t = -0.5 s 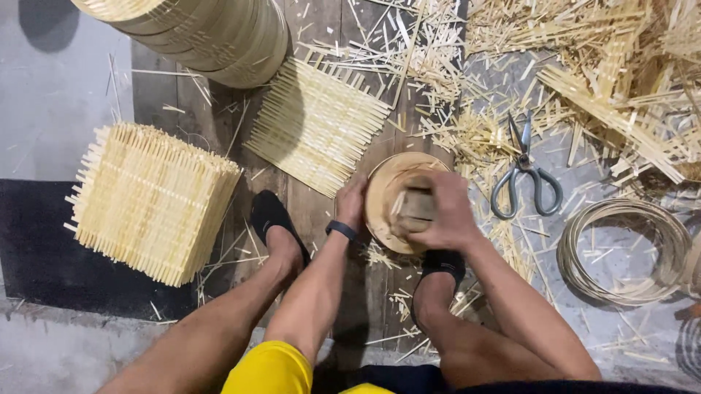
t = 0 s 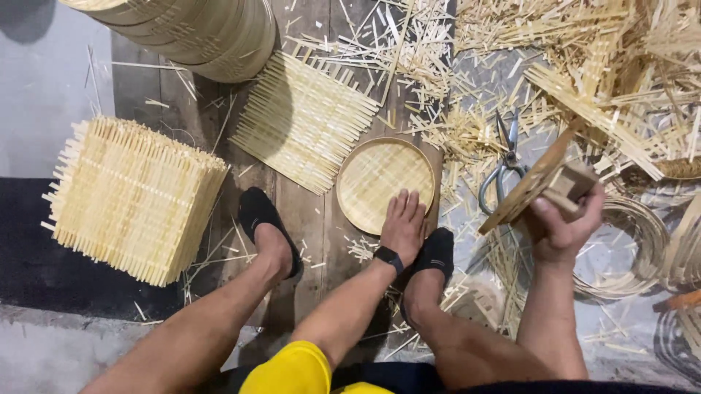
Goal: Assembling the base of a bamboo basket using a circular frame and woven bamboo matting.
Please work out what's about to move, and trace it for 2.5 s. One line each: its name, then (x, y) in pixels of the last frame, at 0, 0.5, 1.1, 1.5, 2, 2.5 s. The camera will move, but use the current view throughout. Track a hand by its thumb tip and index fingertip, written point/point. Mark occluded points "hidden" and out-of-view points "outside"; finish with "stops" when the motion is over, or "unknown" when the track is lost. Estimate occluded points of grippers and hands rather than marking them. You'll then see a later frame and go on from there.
round wooden mold with handle: (544, 181) (521, 183) (503, 189) (491, 190) (429, 181) (405, 171)
round woven bamboo basket base: (386, 186) (301, 9) outside outside stops
square woven bamboo mat: (306, 119) (306, 119) (306, 119) (306, 119) (306, 119) (327, 102)
left hand: (425, 226)/(420, 202) (303, 95)/(318, 76) outside (174, 9)/outside (314, 148)/(267, 167) (331, 155)/(335, 153)
right hand: (545, 200)/(580, 172) (522, 202)/(560, 172) (501, 205)/(540, 176) (492, 202)/(524, 170) (462, 185)/(447, 179) (431, 187)/(429, 193)

